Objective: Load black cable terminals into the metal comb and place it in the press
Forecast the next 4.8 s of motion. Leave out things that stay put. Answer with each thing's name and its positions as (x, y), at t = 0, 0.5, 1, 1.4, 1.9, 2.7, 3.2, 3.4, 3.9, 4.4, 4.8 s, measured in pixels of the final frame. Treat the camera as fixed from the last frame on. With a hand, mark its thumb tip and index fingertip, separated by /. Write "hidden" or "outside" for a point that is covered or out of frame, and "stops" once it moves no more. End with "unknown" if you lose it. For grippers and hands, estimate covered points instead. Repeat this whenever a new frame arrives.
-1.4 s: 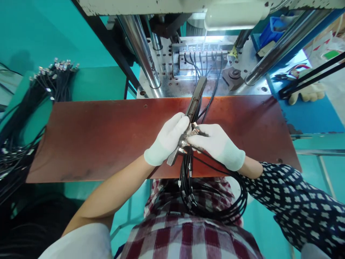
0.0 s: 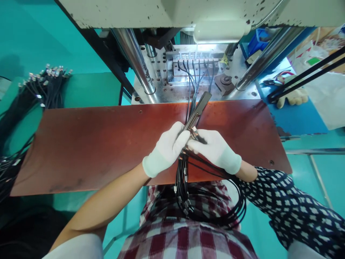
metal comb bar: (188, 128) (188, 131) (189, 133) (189, 132) (191, 133) (192, 136) stops
black cable bundle with metal terminals: (233, 183) (236, 180) (239, 182) (238, 182) (238, 184) (241, 184) (241, 185) (242, 184) stops
left hand: (189, 132)/(181, 140) (188, 129)/(186, 142) (190, 130)/(189, 141) (188, 130)/(187, 141) (193, 135)/(185, 144) (193, 138)/(186, 148) (194, 139)/(185, 147) (193, 137)/(185, 146) (192, 136)/(188, 147) (194, 137)/(190, 147) (195, 138)/(187, 147)
right hand: (189, 141)/(195, 147) (200, 140)/(201, 149) (197, 134)/(199, 146) (197, 139)/(207, 151) (194, 137)/(207, 145) (201, 138)/(205, 143) (204, 133)/(207, 138) (209, 133)/(209, 134) (210, 130)/(214, 139) stops

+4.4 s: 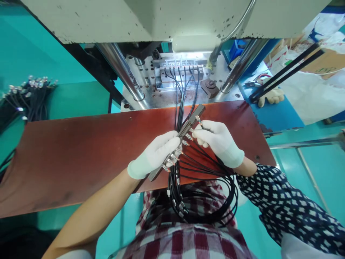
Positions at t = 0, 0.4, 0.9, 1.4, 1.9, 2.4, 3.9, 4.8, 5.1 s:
black cable bundle with metal terminals: (227, 180) (228, 179) (227, 178) (227, 178) (226, 179) (225, 185) (217, 201) (216, 206) (217, 208)
left hand: (180, 139)/(178, 150) (181, 141)/(176, 150) (181, 138)/(176, 150) (180, 140)/(177, 151) (182, 142)/(174, 150) (180, 137)/(172, 148) (177, 136)/(171, 147) stops
right hand: (195, 132)/(201, 140) (194, 132)/(200, 140) (219, 115)/(204, 123) (200, 126)/(208, 136) (198, 126)/(201, 139) (189, 140)/(192, 144) (179, 154)/(182, 155) (172, 162)/(177, 162) (171, 165)/(176, 170)

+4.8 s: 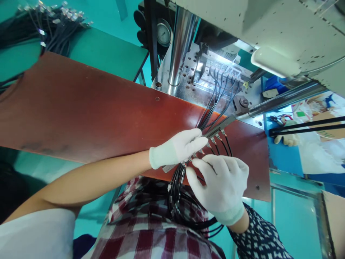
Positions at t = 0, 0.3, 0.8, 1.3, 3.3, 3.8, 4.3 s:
metal comb bar: (201, 142) (199, 142) (199, 144) (198, 144) (210, 137) stops
black cable bundle with metal terminals: (213, 219) (212, 221) (231, 197) (231, 197) (220, 165) stops
black cable bundle with molded ends: (177, 183) (177, 183) (177, 183) (177, 183) (186, 138) (184, 144) (143, 170)
left hand: (209, 139)/(196, 147) (209, 137)/(195, 146) (213, 141)/(198, 150) (211, 144)/(197, 151) (226, 99)/(227, 104) (233, 100)/(231, 107) (181, 135)/(178, 145)
right hand: (192, 162)/(196, 164) (188, 164)/(190, 171) (227, 141)/(226, 142) (227, 141)/(225, 146) unknown

